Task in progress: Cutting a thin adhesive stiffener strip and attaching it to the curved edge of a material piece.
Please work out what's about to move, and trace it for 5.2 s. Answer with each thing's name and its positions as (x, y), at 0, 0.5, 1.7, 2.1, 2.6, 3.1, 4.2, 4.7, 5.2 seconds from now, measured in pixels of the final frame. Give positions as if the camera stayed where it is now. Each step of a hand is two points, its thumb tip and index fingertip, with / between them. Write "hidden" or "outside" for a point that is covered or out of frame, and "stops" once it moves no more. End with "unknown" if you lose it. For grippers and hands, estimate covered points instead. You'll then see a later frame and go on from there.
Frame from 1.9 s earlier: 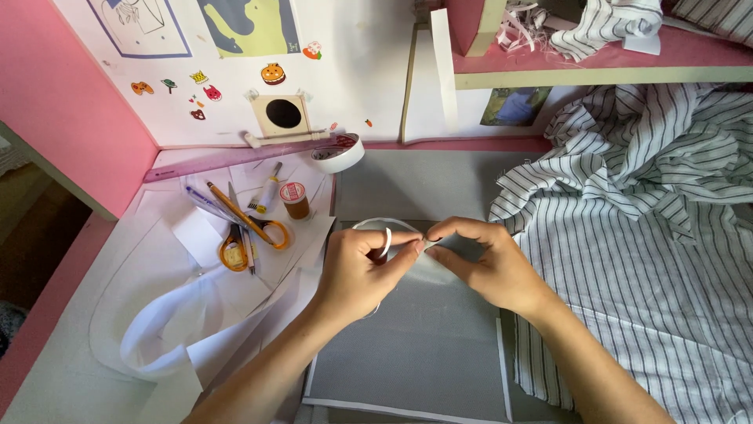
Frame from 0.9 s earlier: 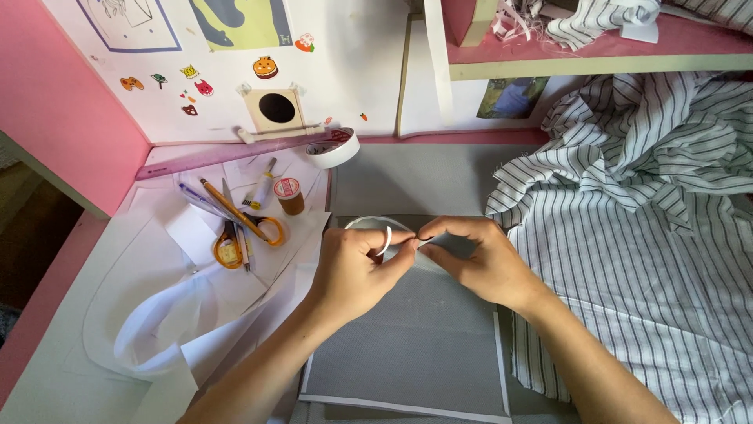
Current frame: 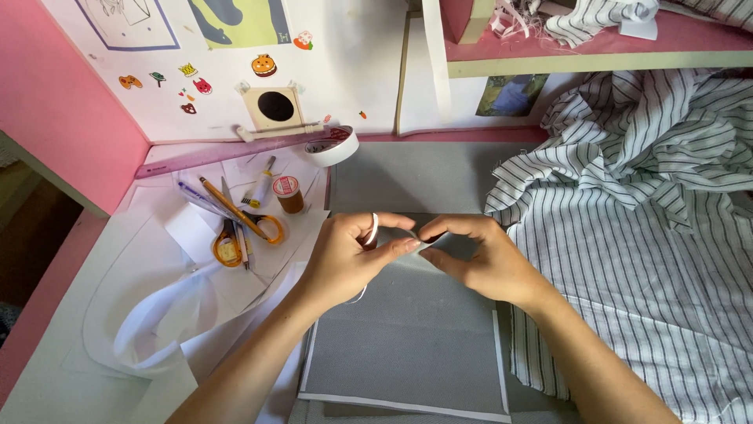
grey arch-shaped material piece: (404, 314) (403, 315) (405, 316) (404, 317) (405, 315) (404, 315) (405, 314) (416, 299) (418, 290)
thin white tape backing strips: (374, 228) (378, 233) (394, 243) (391, 243) (385, 237) (387, 239) (358, 219) (292, 208) (278, 226)
left hand: (407, 242)/(410, 224) (406, 240)/(407, 235) (415, 254)/(411, 258) (405, 245)/(411, 257) (399, 233)/(404, 230) (406, 240)/(413, 233) (383, 225)/(392, 222) (263, 181)/(264, 187) (242, 164)/(241, 174)
right hand: (428, 254)/(411, 243) (433, 251)/(416, 237) (423, 256)/(410, 246) (424, 253)/(413, 245) (430, 245)/(415, 232) (427, 245)/(409, 237) (430, 243)/(415, 228) (455, 217)/(444, 202) (461, 212)/(454, 198)

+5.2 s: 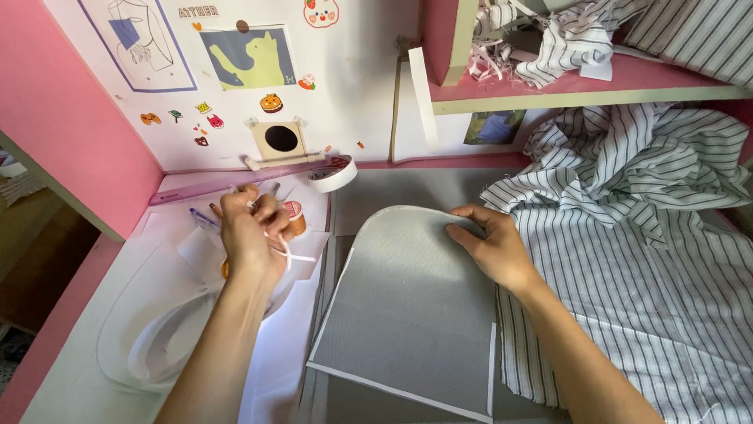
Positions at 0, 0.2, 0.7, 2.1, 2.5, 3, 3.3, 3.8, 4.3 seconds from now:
thin white tape backing strips: (284, 246) (305, 272) (339, 233) (382, 255) stops
left hand: (253, 191)/(251, 199) (320, 195)/(311, 214) (365, 252)/(352, 259) (386, 269)/(384, 254) stops
right hand: (451, 231)/(444, 219) (450, 229)/(445, 218) (465, 225)/(459, 215) (403, 237)/(406, 213) stops

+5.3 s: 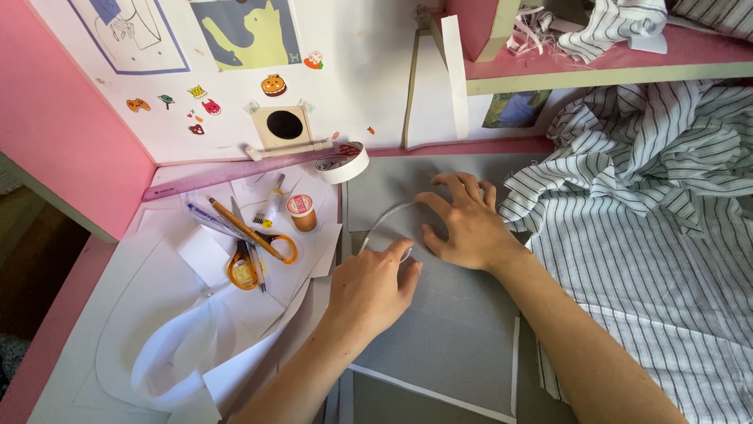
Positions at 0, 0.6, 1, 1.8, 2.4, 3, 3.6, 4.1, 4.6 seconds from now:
grey arch-shaped material piece: (437, 307) (437, 307) (437, 307) (437, 307) (437, 307) (437, 307) (438, 309) (424, 264) (404, 231)
thin white tape backing strips: (406, 254) (406, 255) (407, 254) (407, 254) (406, 255) (401, 257) (346, 232) (326, 216) (303, 206)
left hand: (412, 270)/(407, 248) (413, 269)/(406, 248) (413, 269)/(406, 249) (415, 268)/(407, 247) (414, 268)/(406, 248) (409, 262)/(406, 251) (378, 257)/(371, 246) (361, 221)/(355, 215) (337, 204)/(331, 200)
right hand: (427, 233)/(423, 203) (428, 233)/(419, 208) (428, 233)/(417, 206) (428, 233)/(415, 207) (428, 232)/(417, 203) (426, 231)/(425, 191) (422, 240)/(417, 210) (465, 186)/(466, 171) (478, 227)/(482, 196)

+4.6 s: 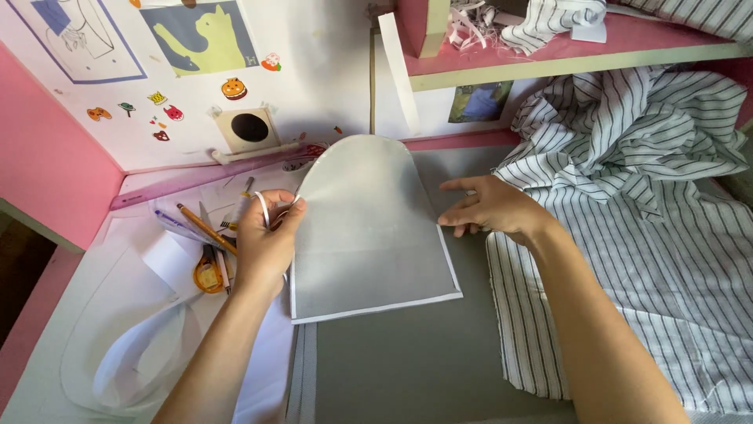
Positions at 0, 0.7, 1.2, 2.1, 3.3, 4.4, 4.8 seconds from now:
thin white tape backing strips: (265, 210) (303, 223) (447, 284) (451, 299) (403, 227) (426, 300) (424, 302)
left hand: (300, 205)/(294, 202) (325, 212)/(324, 206) (442, 279)/(426, 297) (442, 300)/(429, 306) (424, 232)/(426, 233) (448, 313)/(445, 306) (445, 314)/(439, 312)
right hand: (439, 222)/(446, 192) (439, 247)/(456, 240) (447, 267)/(462, 250) (447, 267)/(459, 251) (449, 267)/(456, 257) (442, 266)/(466, 249) (440, 224)/(453, 226)

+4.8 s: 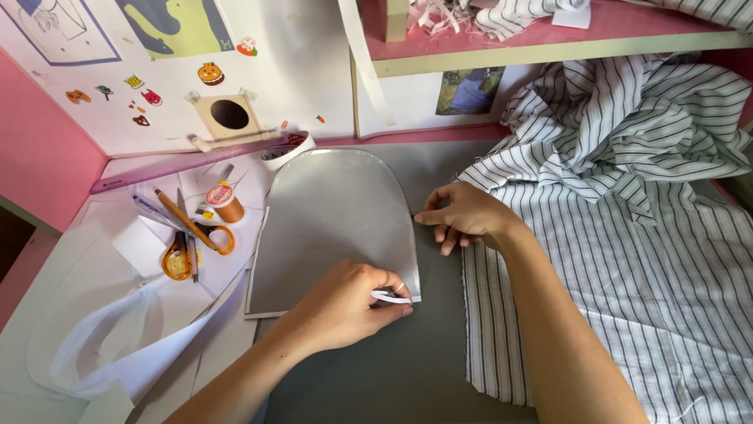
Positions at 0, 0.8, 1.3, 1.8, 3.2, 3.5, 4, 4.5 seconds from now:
grey arch-shaped material piece: (337, 233) (337, 233) (337, 233) (333, 227) (321, 223) stops
thin white tape backing strips: (389, 297) (390, 299) (393, 298) (401, 297) (343, 245) (364, 258) (367, 263) (366, 268)
left hand: (409, 310)/(406, 308) (409, 309)/(405, 308) (402, 309)/(406, 294) (389, 298)/(397, 279) (370, 260)/(368, 260) (358, 246)/(362, 246) (355, 242)/(364, 237) (355, 242)/(364, 238)
right hand: (416, 217)/(429, 220) (411, 224)/(429, 221) (415, 203)/(429, 209) (414, 267)/(419, 276) (376, 251)/(365, 255) (378, 246)/(375, 255) (379, 241)/(370, 245) (383, 236)/(376, 238)

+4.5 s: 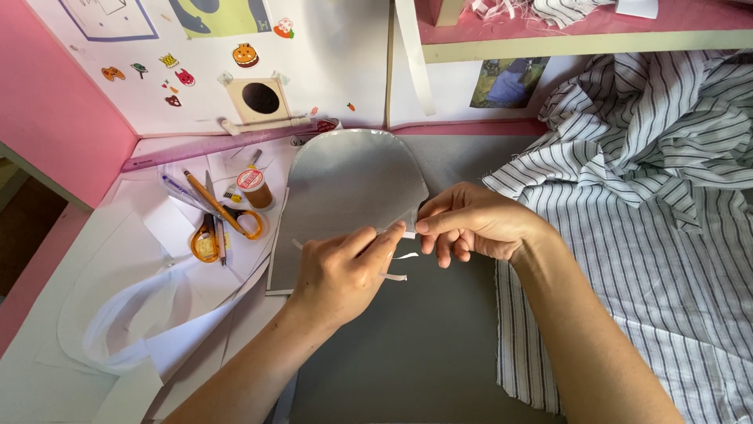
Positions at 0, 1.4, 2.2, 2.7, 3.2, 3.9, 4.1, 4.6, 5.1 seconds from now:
grey arch-shaped material piece: (351, 212) (350, 209) (373, 198) (389, 227) stops
thin white tape backing strips: (400, 259) (347, 225) (211, 193) (291, 243) (327, 276) (290, 224) (294, 224) (296, 224) (284, 204)
left hand: (389, 232)/(399, 228) (395, 239)/(393, 243) (154, 151)/(152, 170) (320, 278)/(318, 277) (332, 321)/(337, 290) (297, 226)/(304, 223) (301, 232)/(304, 225) (300, 234)/(307, 229) (294, 203)/(305, 201)
right hand: (415, 227)/(407, 229) (394, 233)/(417, 234) (481, 245)/(491, 254) (495, 239)/(482, 222) (505, 249)/(466, 215) (359, 249)/(350, 223) stops

